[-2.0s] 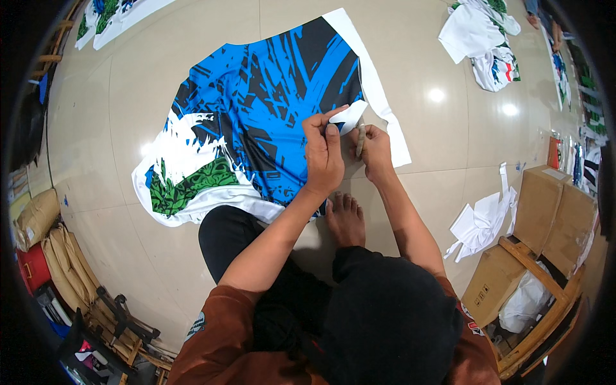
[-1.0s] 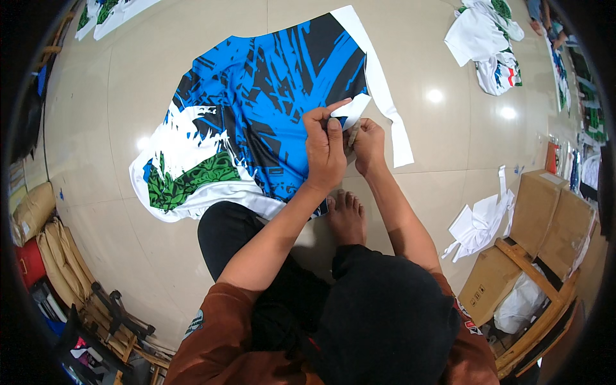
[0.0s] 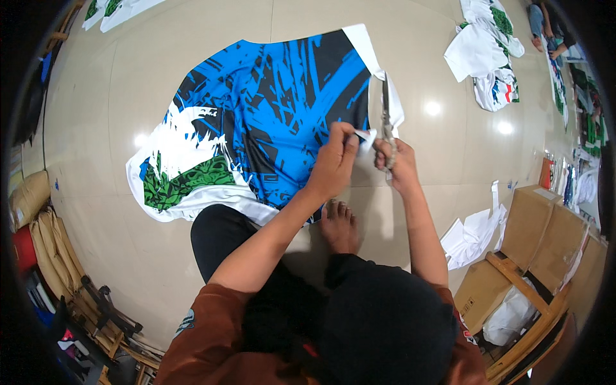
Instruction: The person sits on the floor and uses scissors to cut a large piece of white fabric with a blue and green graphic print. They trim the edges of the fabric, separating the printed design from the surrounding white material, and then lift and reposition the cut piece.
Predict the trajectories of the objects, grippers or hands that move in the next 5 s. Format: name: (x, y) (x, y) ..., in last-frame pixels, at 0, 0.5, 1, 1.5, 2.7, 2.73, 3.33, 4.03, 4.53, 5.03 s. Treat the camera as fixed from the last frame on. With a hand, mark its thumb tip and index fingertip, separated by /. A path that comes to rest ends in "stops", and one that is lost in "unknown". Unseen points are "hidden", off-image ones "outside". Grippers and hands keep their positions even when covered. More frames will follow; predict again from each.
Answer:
blue and black printed fabric panel: (265, 120) (275, 149) (270, 151) hidden (268, 150) stops
large metal scissors: (387, 123) (402, 204) (382, 187) (379, 187) (383, 184) (383, 184) (385, 173) (385, 181) (384, 171) (385, 169)
white fabric trim strip: (385, 87) (398, 142) stops
left hand: (353, 139)/(349, 137) (372, 183)/(366, 172) (357, 157)/(353, 125) unknown
right hand: (377, 141)/(378, 147) (402, 228)/(410, 226) (376, 211)/(382, 210) (372, 210)/(376, 210) (375, 207)/(380, 208) (376, 207)/(381, 208) (379, 196)/(383, 198) (378, 203)/(384, 206) (377, 193)/(382, 195) (378, 192)/(383, 194)

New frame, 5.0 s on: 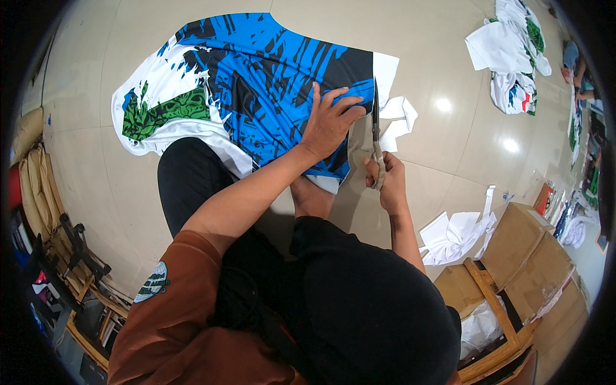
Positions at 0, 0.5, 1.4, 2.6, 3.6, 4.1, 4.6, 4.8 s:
blue and black printed fabric panel: (252, 91) (253, 91) (252, 91) (251, 90) (251, 90) (253, 92) (240, 105) (308, 110)
large metal scissors: (376, 137) (375, 127) (375, 115) (371, 103) (370, 95) (407, 133) (433, 253) (425, 243)
white fabric trim strip: (395, 107) (395, 107) (395, 107) (395, 107) (395, 107) (411, 113) (441, 237) hidden
left hand: (352, 119)/(360, 113) (352, 119)/(360, 114) (353, 119)/(360, 114) (356, 119)/(361, 113) (354, 119)/(361, 113) (348, 102)/(348, 92) (312, 83)/(306, 73) outside/(334, 3)
right hand: (364, 159)/(369, 164) (364, 151)/(370, 157) (365, 139)/(373, 147) (368, 131)/(375, 138) (368, 124)/(377, 130) (389, 152)/(394, 158) (415, 244)/(417, 252) (401, 230)/(405, 238)

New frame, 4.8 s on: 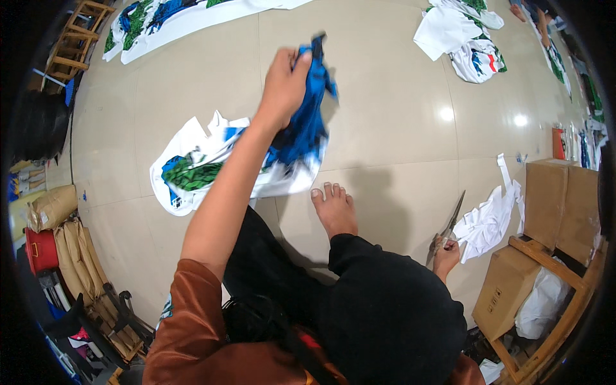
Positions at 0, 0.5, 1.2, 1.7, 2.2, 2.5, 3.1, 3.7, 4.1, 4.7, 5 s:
blue and black printed fabric panel: (296, 130) (334, 50) (346, 137) outside outside stops
large metal scissors: (450, 226) (447, 220) (474, 220) stops
white printed fabric panel with flag patch: (178, 188) (178, 188) (178, 188) (206, 161) (208, 161) (306, 137) (305, 138) (346, 103) (345, 121) (340, 31) (316, 61)
left hand: (300, 55)/(297, 60) (282, 45)/(277, 34) (346, 200)/(361, 180) (218, 158)/(211, 144) (205, 166)/(200, 159) (317, 164)/(316, 143) (202, 108)/(202, 113) (312, 137)/(285, 97) (258, 126)/(261, 107) (113, 87)/(115, 62) (158, 131)/(165, 113)
right hand: (433, 233)/(440, 240) (424, 234)/(440, 238) (393, 209)/(411, 180) outside (337, 125)/(344, 112) (301, 178)/(306, 148) (383, 137)/(383, 135) (439, 105)/(431, 93) (452, 156)/(447, 132) (494, 86)/(495, 69) (451, 107)/(446, 93)

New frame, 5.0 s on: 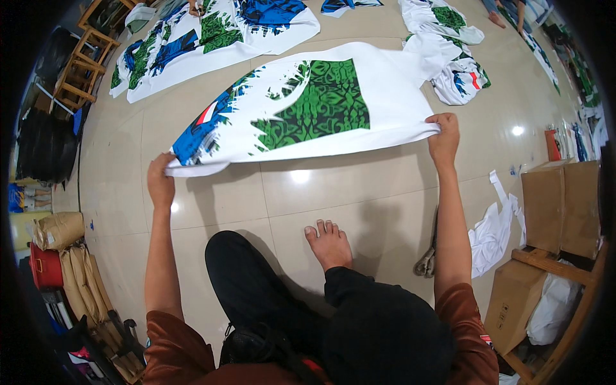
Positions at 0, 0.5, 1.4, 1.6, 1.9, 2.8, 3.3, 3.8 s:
white printed fabric panel with flag patch: (300, 108) (292, 131) (288, 135) (291, 134) (293, 138) (290, 144) (285, 142) (291, 145)
left hand: (165, 172)/(171, 155) (182, 207)/(189, 189) (190, 201)/(186, 205) (186, 205)/(184, 209) (183, 202)/(176, 203) (223, 101)/(222, 99) (188, 104)/(190, 95) (205, 137)/(196, 127)
right hand: (437, 134)/(430, 121) (409, 161)/(409, 150) (391, 164)/(409, 147) (393, 165)/(412, 148) (398, 165)/(416, 151) (381, 98)/(394, 85) (380, 98)/(394, 85) (374, 94)/(387, 79)

